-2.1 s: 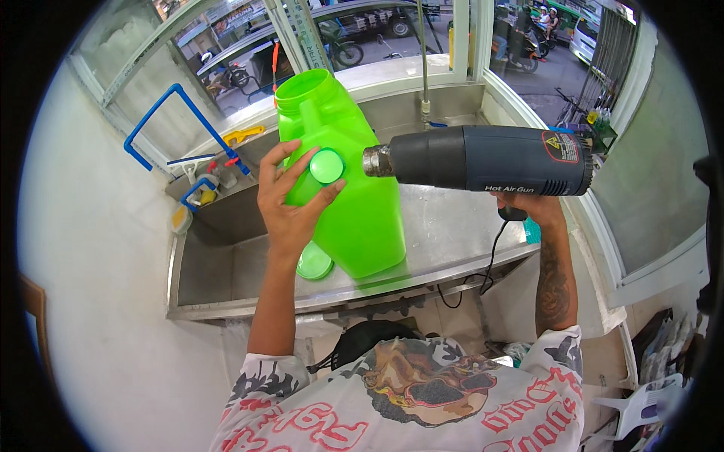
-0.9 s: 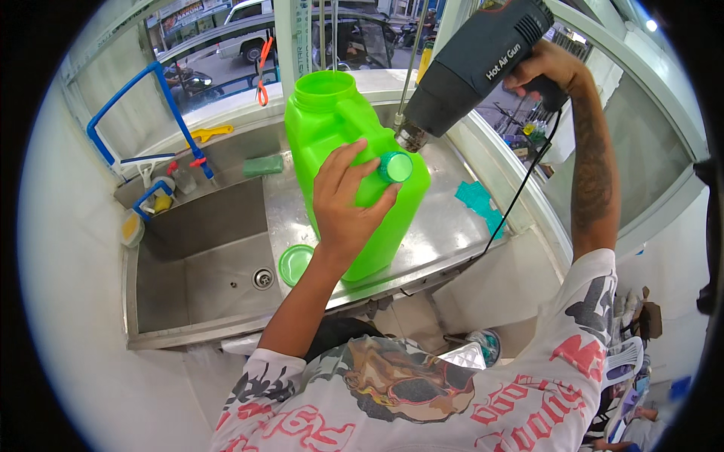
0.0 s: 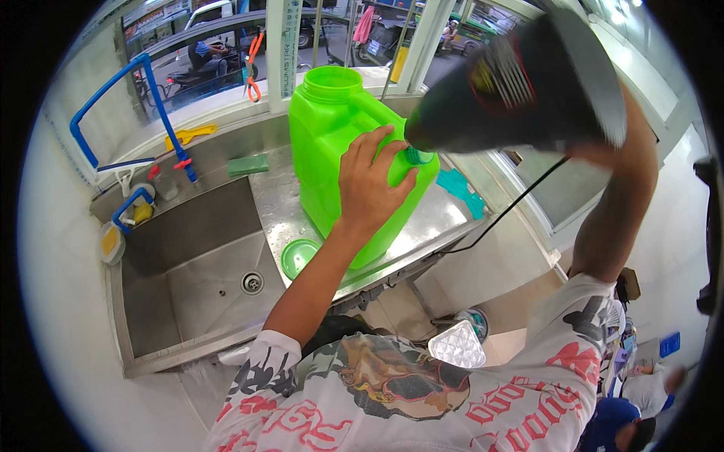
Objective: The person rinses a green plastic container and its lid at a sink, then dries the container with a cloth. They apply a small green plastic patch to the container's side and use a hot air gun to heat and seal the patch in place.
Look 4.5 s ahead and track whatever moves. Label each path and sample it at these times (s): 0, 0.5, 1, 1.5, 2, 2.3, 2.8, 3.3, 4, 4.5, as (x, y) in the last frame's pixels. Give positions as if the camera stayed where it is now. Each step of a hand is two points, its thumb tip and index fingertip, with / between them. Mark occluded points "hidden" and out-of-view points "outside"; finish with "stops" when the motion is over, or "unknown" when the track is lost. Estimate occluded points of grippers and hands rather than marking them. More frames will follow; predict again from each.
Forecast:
dark gray hot air gun: (520, 96) (495, 262) (474, 223) (454, 163) (457, 122) (478, 85) (446, 58) (527, 188) (469, 230) (443, 188)
left hand: (410, 172)/(404, 148) (389, 165)/(402, 150) (400, 171)/(406, 137) (388, 174)/(388, 144) (381, 176)/(374, 154) (360, 175)/(345, 159) (282, 186)/(268, 173) (284, 191)/(278, 178) (264, 210)/(259, 202) (278, 244)/(275, 241)
right hand: (540, 115)/(541, 87) (505, 288)/(511, 278) (455, 258)/(462, 236) (458, 190)/(457, 166) (467, 149)/(465, 124) (494, 100)/(487, 94) (494, 65)/(478, 52) (555, 183)/(560, 141) (459, 253)/(452, 254) (443, 194)/(442, 206)

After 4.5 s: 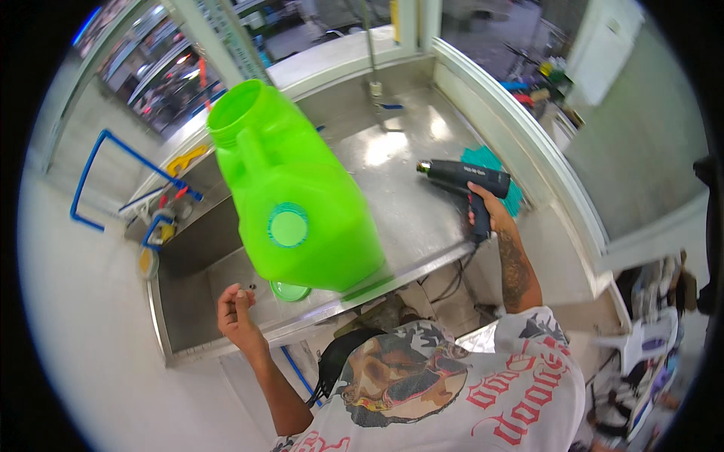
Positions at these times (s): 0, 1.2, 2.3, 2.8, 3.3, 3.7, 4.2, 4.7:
green plastic water container: (296, 198) (315, 178) (310, 142) (323, 133) stops
left hand: (239, 291)/(239, 286) (237, 152)/(268, 141) (308, 246)/(316, 239) (338, 219)/(327, 212) (326, 218)/(321, 217) (324, 223)/(323, 220) (313, 249)/(304, 235) (308, 264)/(303, 254)
right hand: (470, 186)/(471, 199) (361, 274)/(354, 262) (428, 133)/(429, 133) (514, 193)/(515, 192) (514, 188)/(514, 187) (504, 185)/(510, 180) (508, 180)/(513, 179) (505, 158)/(510, 150)

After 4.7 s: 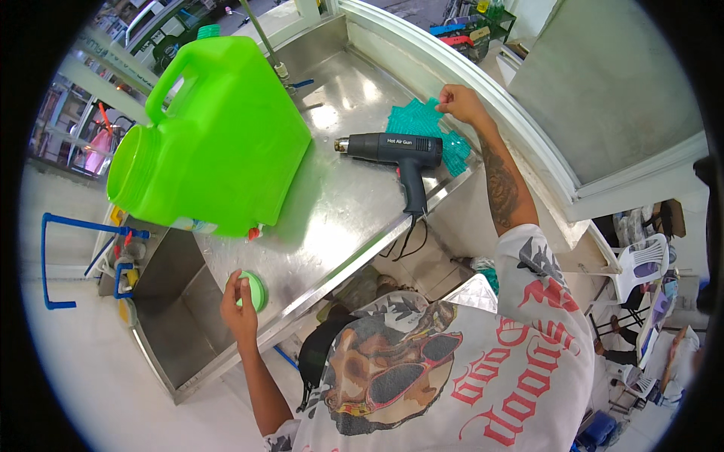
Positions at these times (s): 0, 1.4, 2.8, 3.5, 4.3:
dark gray hot air gun: (395, 149) (395, 149) (395, 149) (399, 146) (399, 192)
teal plastic shrink seal: (433, 105) (314, 260) (253, 237) (261, 229) (259, 229)
left hand: (244, 282)/(239, 272) (262, 230)/(259, 220) (246, 240)/(243, 236) (264, 241)/(252, 234) (252, 231)/(247, 229)
right hand: (435, 109)/(440, 99) (314, 255)/(314, 242) (259, 236)/(263, 235) (407, 175)/(435, 174) (401, 220)/(407, 214)

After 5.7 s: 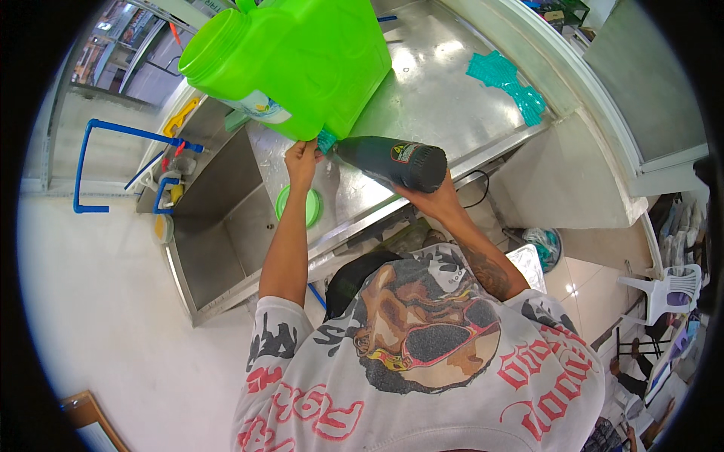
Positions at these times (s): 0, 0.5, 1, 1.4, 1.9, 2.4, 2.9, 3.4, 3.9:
dark gray hot air gun: (390, 162) (387, 158) (395, 147) (393, 151) (391, 150) (394, 152) (395, 156) (395, 156) (386, 156)
left hand: (314, 137)/(319, 138) (314, 136)/(317, 139) (319, 137)/(322, 139) (319, 134)/(321, 136) (321, 140)/(317, 141) (326, 146)/(316, 140) (324, 151)/(313, 138) (325, 148)/(320, 147) (308, 153)/(306, 149)
right hand: (398, 189)/(405, 165) (390, 183)/(399, 158) (398, 171)/(406, 148) (395, 177)/(403, 153) stops

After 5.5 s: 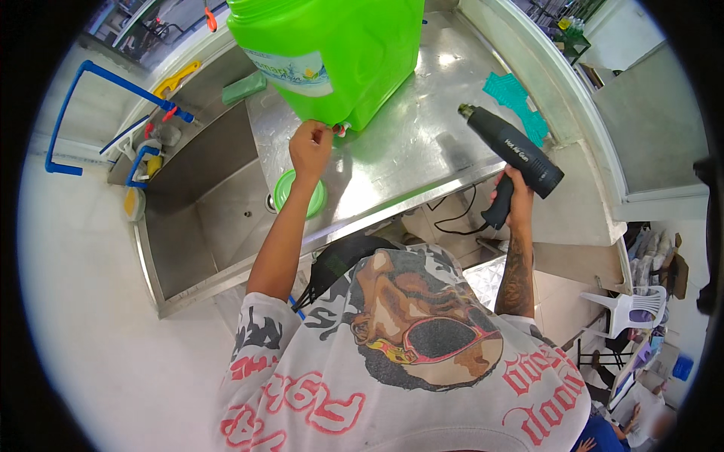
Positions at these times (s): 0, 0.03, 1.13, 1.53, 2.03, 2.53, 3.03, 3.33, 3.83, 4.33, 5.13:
dark gray hot air gun: (515, 150) (516, 150) (537, 317) (523, 312) (537, 281) (541, 263) (542, 244) (539, 240) (535, 216) (529, 220) (524, 218)
teal plastic shrink seal: (338, 130) (339, 129) (498, 244) hidden hidden hidden hidden hidden hidden hidden hidden
left hand: (328, 128)/(326, 132) (332, 133)/(328, 136) (496, 235)/(497, 235) (522, 231)/(524, 228) (493, 110)/(494, 94) (486, 110)/(488, 99) (493, 97)/(491, 91) (515, 83)/(511, 83) (504, 80)/(505, 76) (516, 86)/(501, 82) (496, 70)/(486, 68)
right hand: (507, 165)/(504, 172) (510, 166)/(505, 173) (530, 315)/(516, 302) (523, 324)/(512, 312) (535, 306)/(522, 296) (542, 289)/(525, 282) (542, 271)/(528, 266) (539, 268)/(526, 263) (539, 245)/(525, 242) (531, 248)/(519, 245) (526, 244)/(514, 245)

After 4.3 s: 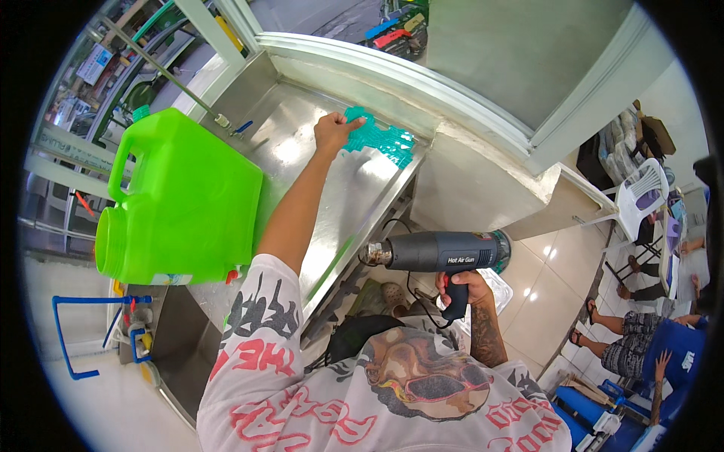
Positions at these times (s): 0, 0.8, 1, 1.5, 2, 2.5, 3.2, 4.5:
dark gray hot air gun: (439, 252) (431, 255) (422, 250) (370, 207) (388, 223) (367, 211) (376, 212) (334, 246)
teal plastic shrink seal: hidden (338, 115) (332, 111) (304, 161) (274, 225) (227, 292) (236, 279) (240, 271)
left hand: (362, 120)/(347, 127) (338, 117)/(329, 122) (340, 112)/(332, 111) (337, 107)/(328, 110) (280, 226)/(271, 215) (229, 290)/(214, 288) (237, 281)/(220, 279) (237, 271)/(231, 270)
right hand: (455, 279)/(443, 282) (446, 280)/(436, 286) (436, 273)/(428, 281) (375, 224)/(376, 241) (400, 239)/(399, 254) (385, 227)/(382, 243) (392, 227)/(388, 243) (351, 270)/(351, 264)

